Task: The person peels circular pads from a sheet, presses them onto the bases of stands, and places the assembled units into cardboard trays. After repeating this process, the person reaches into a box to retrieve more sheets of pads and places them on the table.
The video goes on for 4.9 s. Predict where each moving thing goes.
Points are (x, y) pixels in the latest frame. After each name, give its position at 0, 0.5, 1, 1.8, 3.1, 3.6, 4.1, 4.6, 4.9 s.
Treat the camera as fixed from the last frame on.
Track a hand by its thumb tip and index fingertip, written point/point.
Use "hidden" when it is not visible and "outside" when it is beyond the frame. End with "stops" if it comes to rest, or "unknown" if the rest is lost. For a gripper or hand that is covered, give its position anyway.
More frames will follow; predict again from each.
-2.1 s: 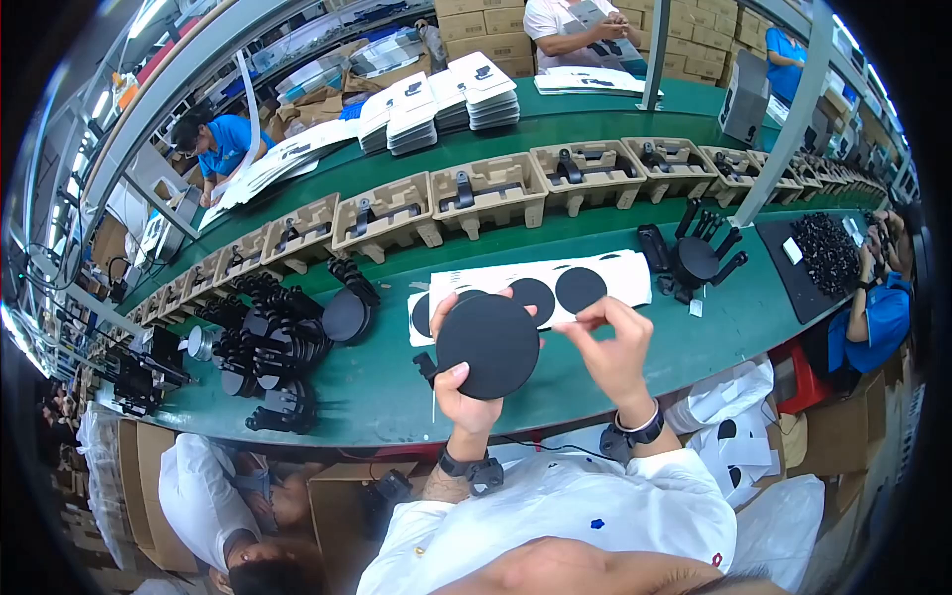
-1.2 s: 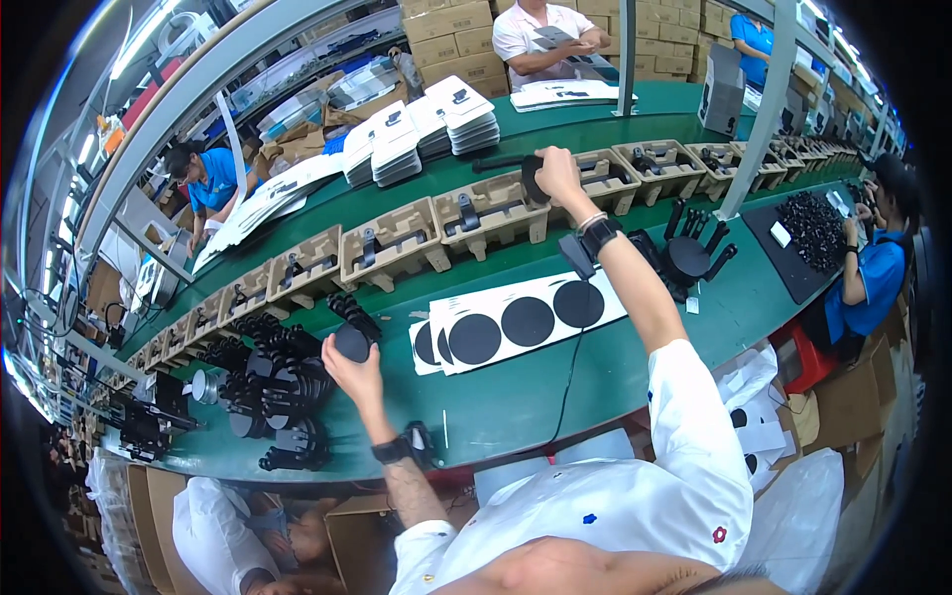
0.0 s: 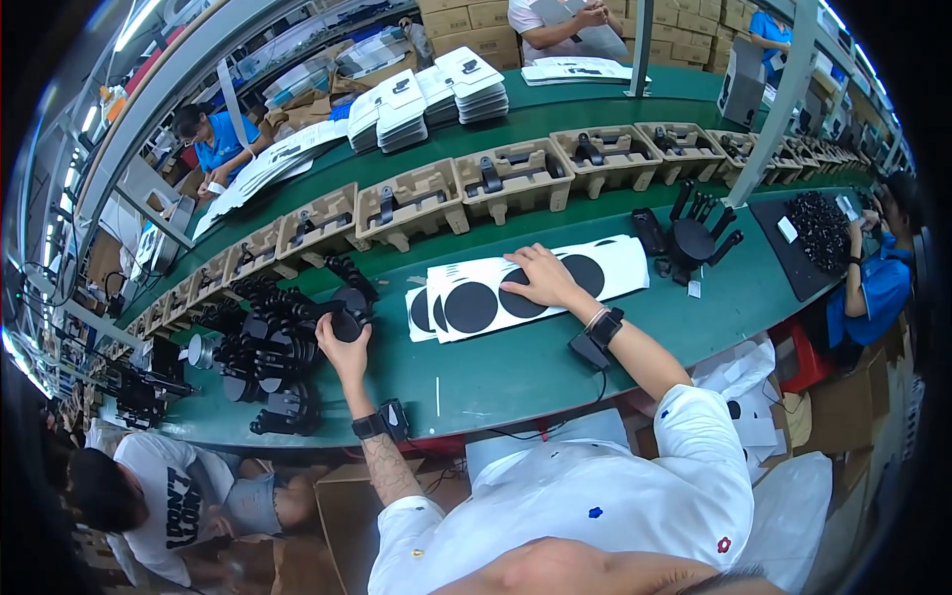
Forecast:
black round-base stand: (344, 323) (321, 330) (426, 335) (421, 340) (398, 365) (369, 374) (356, 366) (390, 207) (439, 187)
black circular pad: (582, 277) (582, 277) (517, 301) (594, 246) (441, 366) (415, 376) (376, 365) (439, 186) hidden
left hand: (365, 328)/(329, 313) (344, 325)/(306, 321) (413, 328)/(415, 313) (408, 331)/(428, 322) (354, 365)/(406, 315) (373, 400)/(388, 324) (337, 381)/(357, 324) (304, 400)/(361, 328) (203, 467)/(191, 381)
right hand: (506, 287)/(510, 256) (463, 298)/(466, 266) (516, 299)/(498, 290) (589, 253)/(598, 249) (459, 369)/(467, 365) (429, 375)/(447, 373) (399, 391)/(391, 371) (435, 201)/(438, 181) (378, 196)/(380, 180)

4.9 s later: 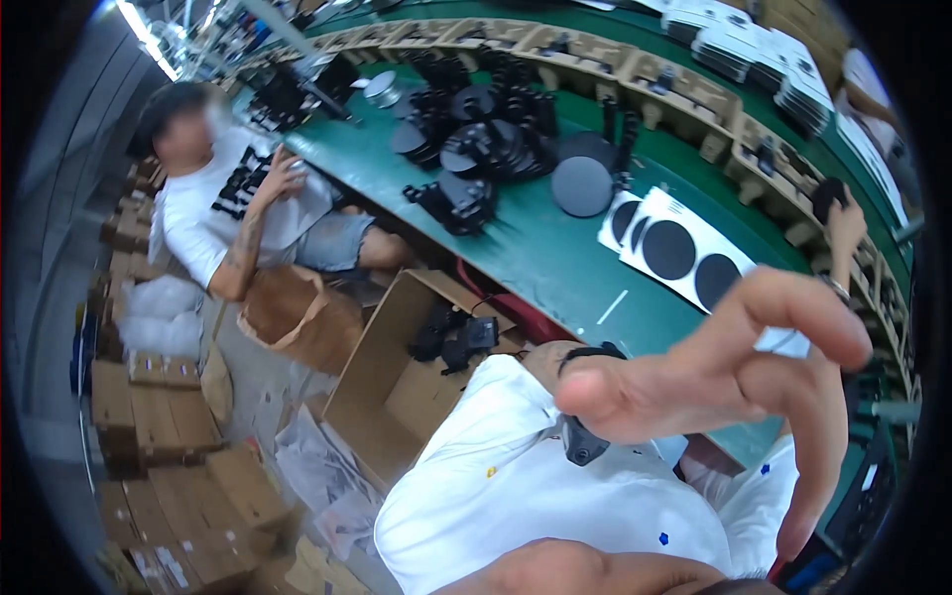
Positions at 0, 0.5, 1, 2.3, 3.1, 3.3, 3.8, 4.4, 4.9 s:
black round-base stand: (582, 184) (582, 184) (582, 184) (582, 184) (570, 183) (636, 254) (702, 293) (697, 294) (677, 281)
black circular pad: (717, 280) (717, 280) (717, 280) (747, 280) (717, 241) (686, 282) (691, 294) (693, 297) (675, 283)
left hand: (513, 369)/(850, 320) (555, 390)/(847, 354) (623, 477)/(824, 536) (651, 288)/(653, 262) (606, 211)/(590, 158) (625, 229)/(664, 198) (677, 262)/(723, 227) (708, 307)/(730, 233) (700, 317)/(716, 236)
right hand: (763, 130)/(771, 118) (783, 153)/(794, 147) (832, 278)/(838, 264) (753, 273)/(763, 259) (741, 276)/(747, 276) (732, 309)/(742, 313) (736, 337)/(741, 341) (731, 336)/(737, 341) (714, 311)/(725, 313)

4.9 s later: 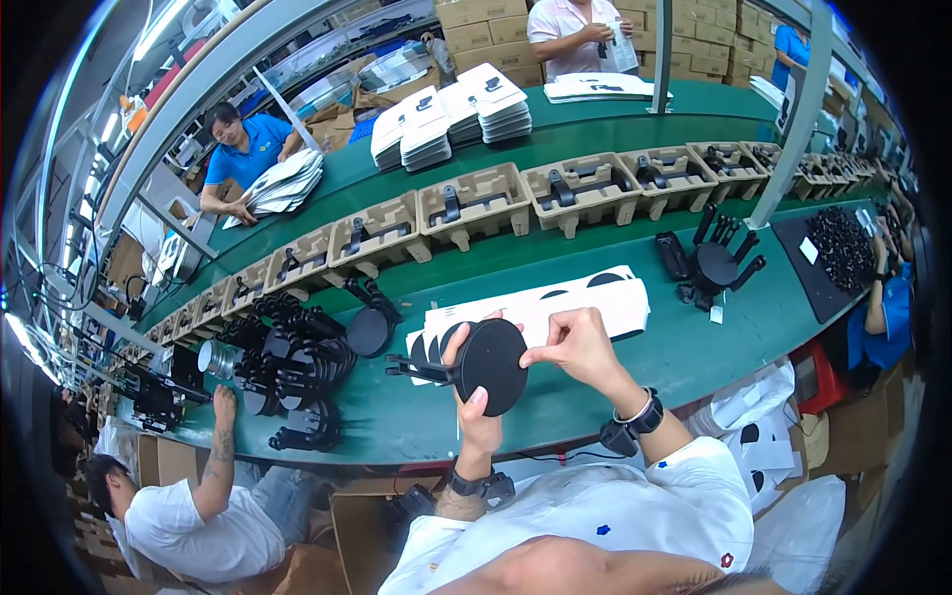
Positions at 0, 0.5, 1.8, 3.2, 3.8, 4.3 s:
black round-base stand: (483, 367) (483, 347) hidden hidden hidden hidden
black round-base stand: (369, 330) (369, 330) (369, 330) (358, 333) (259, 464) (215, 439)
black circular pad: (491, 367) (496, 346) hidden hidden hidden hidden
black circular pad: hidden hidden (466, 341) (524, 369) (514, 361) (511, 364)
left hand: (482, 389)/(459, 320) (483, 364)/(479, 323) (485, 353)/(468, 354) (386, 345)/(339, 322) (275, 447)/(252, 465) (248, 420)/(241, 422)
right hand: (531, 359)/(544, 350) (536, 357)/(532, 340) (494, 355)/(489, 311) (558, 373)/(560, 371) (543, 365)/(547, 362) (539, 368)/(544, 367)

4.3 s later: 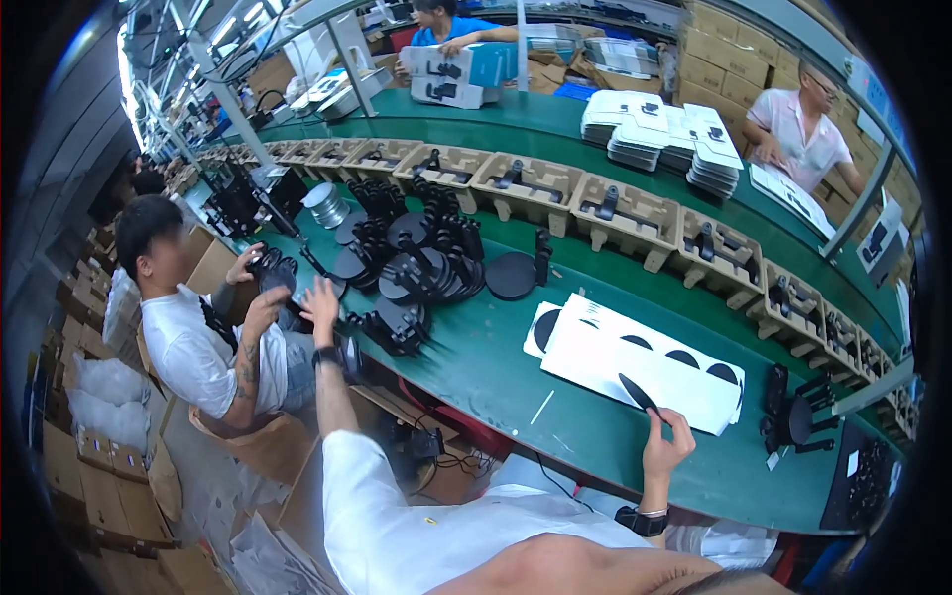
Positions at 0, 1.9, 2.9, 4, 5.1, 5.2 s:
black round-base stand: hidden (582, 363) (536, 354) (675, 222) hidden hidden
black round-base stand: (512, 275) (512, 275) (512, 275) (473, 255) (425, 295) (438, 298)
black circular pad: (638, 394) (584, 370) (541, 359) (676, 223) hidden hidden
white pad backing sheet: (637, 366) (637, 366) (637, 366) (637, 366) (694, 549) (696, 561)
left hand: (327, 283)/(316, 280) (538, 329)/(594, 311) (511, 352)/(547, 303) (478, 271)/(460, 229) (405, 288)/(409, 257) (408, 289)/(430, 266)
right hand: (657, 412)/(662, 414) (614, 392)/(616, 390) (601, 376)/(621, 370) (681, 218)/(695, 213) (698, 539)/(710, 535) (664, 523)/(677, 521)

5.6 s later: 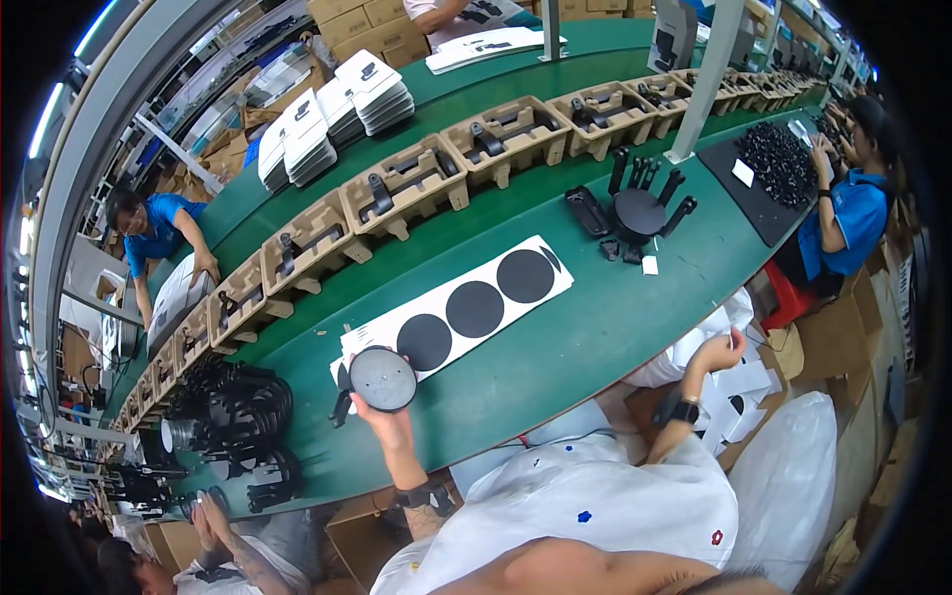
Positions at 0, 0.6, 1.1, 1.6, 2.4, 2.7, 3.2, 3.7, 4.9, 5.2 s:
black round-base stand: (381, 379) (385, 371) (380, 367) (401, 395) (380, 426) (366, 435) (356, 433) (339, 414) (371, 194) hidden
black circular pad: (525, 275) (510, 291) (540, 270) (451, 374) (348, 453) (328, 465) (325, 457) (305, 437) hidden hidden
left hand: (348, 392)/(358, 356) (355, 372)/(375, 352) (348, 371)/(372, 348) (338, 409)/(385, 352) (315, 458)/(356, 373) (336, 462)/(346, 380) (346, 462)/(334, 388) (308, 439)/(314, 378) (223, 499)/(219, 487) (231, 478)/(229, 464)
right hand: (723, 330)/(730, 321) (514, 277)/(497, 274) (554, 262)/(548, 251) (517, 352)/(531, 350) (421, 415)/(434, 414) (411, 422)/(422, 420) (387, 411)/(413, 408) (378, 438)/(357, 433) (370, 219)/(376, 190) (372, 224)/(379, 192)

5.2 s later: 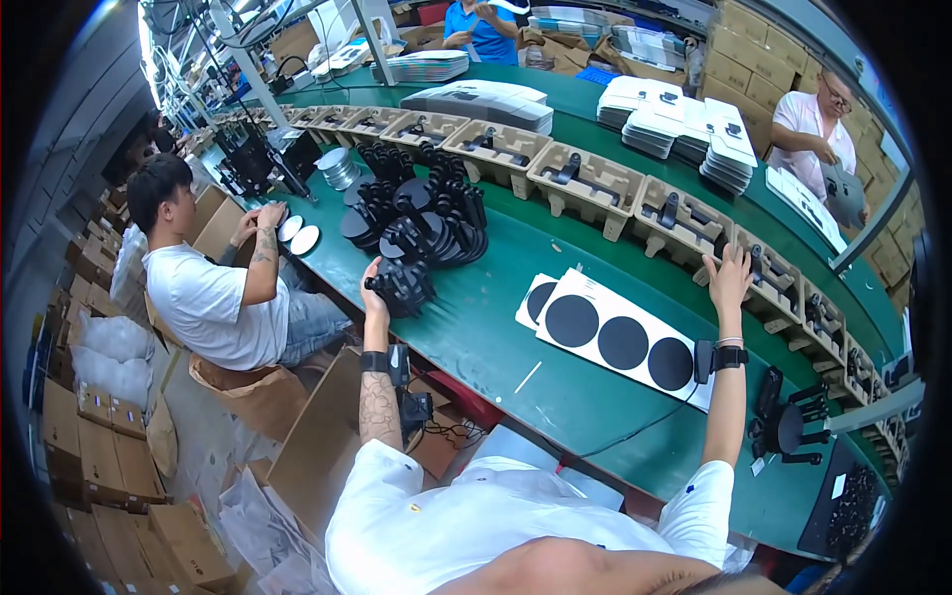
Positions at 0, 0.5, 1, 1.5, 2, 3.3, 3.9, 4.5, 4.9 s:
black round-base stand: hidden hidden hidden (396, 233) (356, 211) (575, 327) (588, 357) (565, 348) (556, 343)
stack of black stands: (402, 286) (429, 285) (448, 280) (423, 275) stops
black circular pad: (669, 363) (669, 363) (669, 363) (669, 363) (642, 351) (676, 342) (586, 366) (572, 362) (563, 357)
left hand: (370, 267)/(381, 256) (406, 284)/(392, 286) (434, 309)/(420, 295) (398, 260)/(394, 213) (360, 236)/(363, 200) (553, 304)/(599, 308) (541, 317)/(606, 307) (515, 316)/(583, 305) (529, 339)/(582, 299)
right hand: (707, 259)/(729, 246) (709, 262)/(734, 250) (712, 268)/(737, 257) (702, 338)/(723, 315) (660, 357)/(652, 331) (690, 372)/(694, 377) (622, 388)/(629, 390) (601, 380)/(609, 381) (589, 374)/(598, 376)

